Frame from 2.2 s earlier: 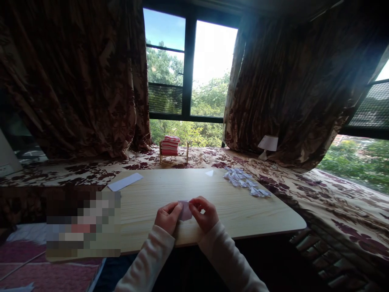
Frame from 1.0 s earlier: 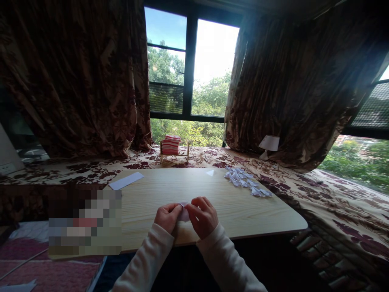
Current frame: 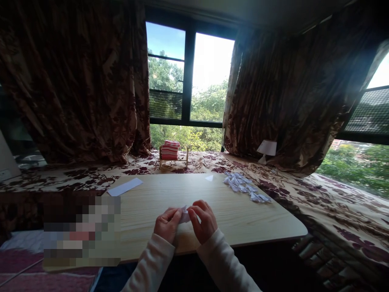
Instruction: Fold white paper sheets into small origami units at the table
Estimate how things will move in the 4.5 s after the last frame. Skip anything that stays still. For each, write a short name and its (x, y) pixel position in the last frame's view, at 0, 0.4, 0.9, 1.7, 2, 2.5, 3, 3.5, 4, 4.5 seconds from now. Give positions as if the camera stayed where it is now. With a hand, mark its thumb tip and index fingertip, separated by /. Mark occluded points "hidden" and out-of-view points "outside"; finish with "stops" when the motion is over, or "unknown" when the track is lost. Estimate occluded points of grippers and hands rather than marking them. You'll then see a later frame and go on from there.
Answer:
small folded white origami unit: (184, 215) (184, 216) (184, 216) (186, 208) (182, 205) (185, 206) (185, 208) stops
left hand: (183, 210)/(185, 212) (184, 211)/(186, 213) (185, 213)/(185, 212) (182, 212)/(183, 215) (174, 208)/(176, 205) (178, 208)/(181, 212) (181, 210)/(183, 213) (182, 211)/(185, 214) stops
right hand: (191, 212)/(187, 213) (190, 213)/(188, 215) (190, 214)/(189, 216) (202, 205)/(198, 200) (191, 218)/(185, 203) (191, 215)/(183, 212) (189, 217)/(182, 212) (188, 216)/(184, 216) stops

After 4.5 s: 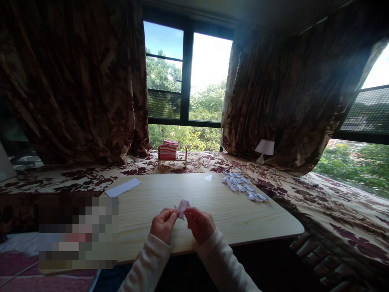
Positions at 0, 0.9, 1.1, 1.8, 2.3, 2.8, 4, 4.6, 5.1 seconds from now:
small folded white origami unit: (182, 209) (186, 210) (186, 209) (184, 205) (188, 206) (187, 207) (188, 211) (188, 216) (184, 217)
left hand: (179, 212)/(181, 216) (186, 216)/(188, 221) (187, 218)/(188, 222) (184, 215)/(185, 215) (186, 216)/(188, 219) (185, 216)/(188, 217) (185, 217)/(188, 221) (184, 216)/(186, 220) (182, 214)/(183, 219)
right hand: (187, 214)/(183, 214) (190, 210)/(187, 212) (189, 211)/(188, 212) (187, 210)/(188, 212) (186, 211)/(188, 215) (187, 210)/(188, 216) (194, 205)/(190, 209) (192, 208)/(188, 203) (186, 214)/(185, 217)

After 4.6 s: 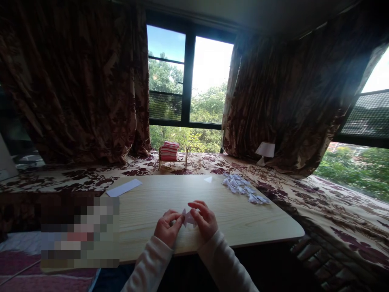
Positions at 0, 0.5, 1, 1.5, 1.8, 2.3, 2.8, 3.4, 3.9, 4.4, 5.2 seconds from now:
left hand: (185, 217)/(186, 221) (183, 215)/(184, 220) (183, 216)/(184, 220) (182, 216)/(179, 224) stops
right hand: (193, 210)/(189, 205) (186, 215)/(186, 218) (187, 214)/(186, 217) (183, 219)/(184, 222) stops

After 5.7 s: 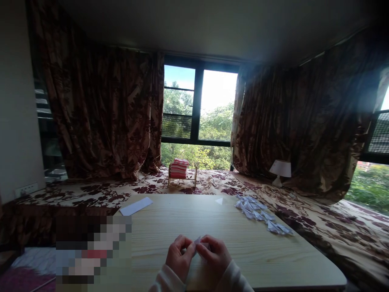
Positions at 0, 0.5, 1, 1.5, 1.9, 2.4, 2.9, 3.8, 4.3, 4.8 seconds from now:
left hand: (195, 243)/(192, 253) (196, 242)/(193, 253) (196, 242)/(193, 253) (197, 242)/(195, 246) (198, 242)/(196, 248) (198, 245)/(195, 254) (197, 241)/(196, 243) (195, 237)/(195, 238) (198, 240)/(199, 239) (198, 242)/(199, 241)
right hand: (196, 245)/(199, 252) (197, 245)/(200, 251) (197, 244)/(199, 250) (199, 242)/(199, 247) (200, 242)/(201, 247) (200, 245)/(201, 251) (201, 239)/(202, 248) (210, 229)/(205, 231) (207, 233)/(204, 235) (207, 234)/(204, 234)

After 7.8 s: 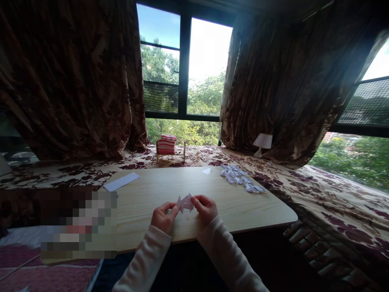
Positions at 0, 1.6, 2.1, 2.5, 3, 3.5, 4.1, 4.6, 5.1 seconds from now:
small folded white origami unit: (186, 204) hidden (253, 190) hidden hidden hidden hidden hidden hidden
flat white paper sheet: (122, 182) (122, 182) (122, 182) (122, 182) (124, 180) (125, 181) (124, 182) (126, 181) (179, 174)
left hand: (181, 205)/(181, 208) (176, 201)/(176, 198) (176, 201)/(176, 199) (180, 177)/(177, 174) (126, 176)/(125, 173) (125, 179)/(123, 176) (122, 181)/(120, 179) (124, 180)/(123, 176) (168, 175)/(168, 175)

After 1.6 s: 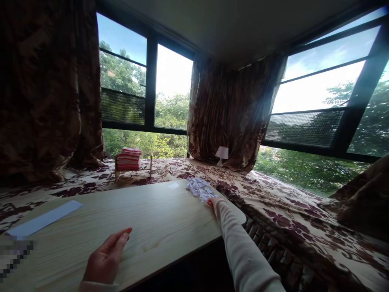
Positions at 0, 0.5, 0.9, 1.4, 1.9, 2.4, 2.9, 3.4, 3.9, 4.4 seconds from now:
flat white paper sheet: (49, 218) (49, 218) (49, 218) (49, 219) (53, 220) (50, 220) (53, 219) (131, 201) (138, 237) (139, 237)
left hand: (127, 235)/(129, 230) (127, 235)/(129, 231) (136, 202)/(135, 198) (55, 211)/(53, 208) (53, 216)/(51, 212) (46, 220)/(44, 217) (50, 217)/(49, 212) (118, 203)/(119, 203) (135, 235)/(139, 236) (135, 239)/(140, 240)

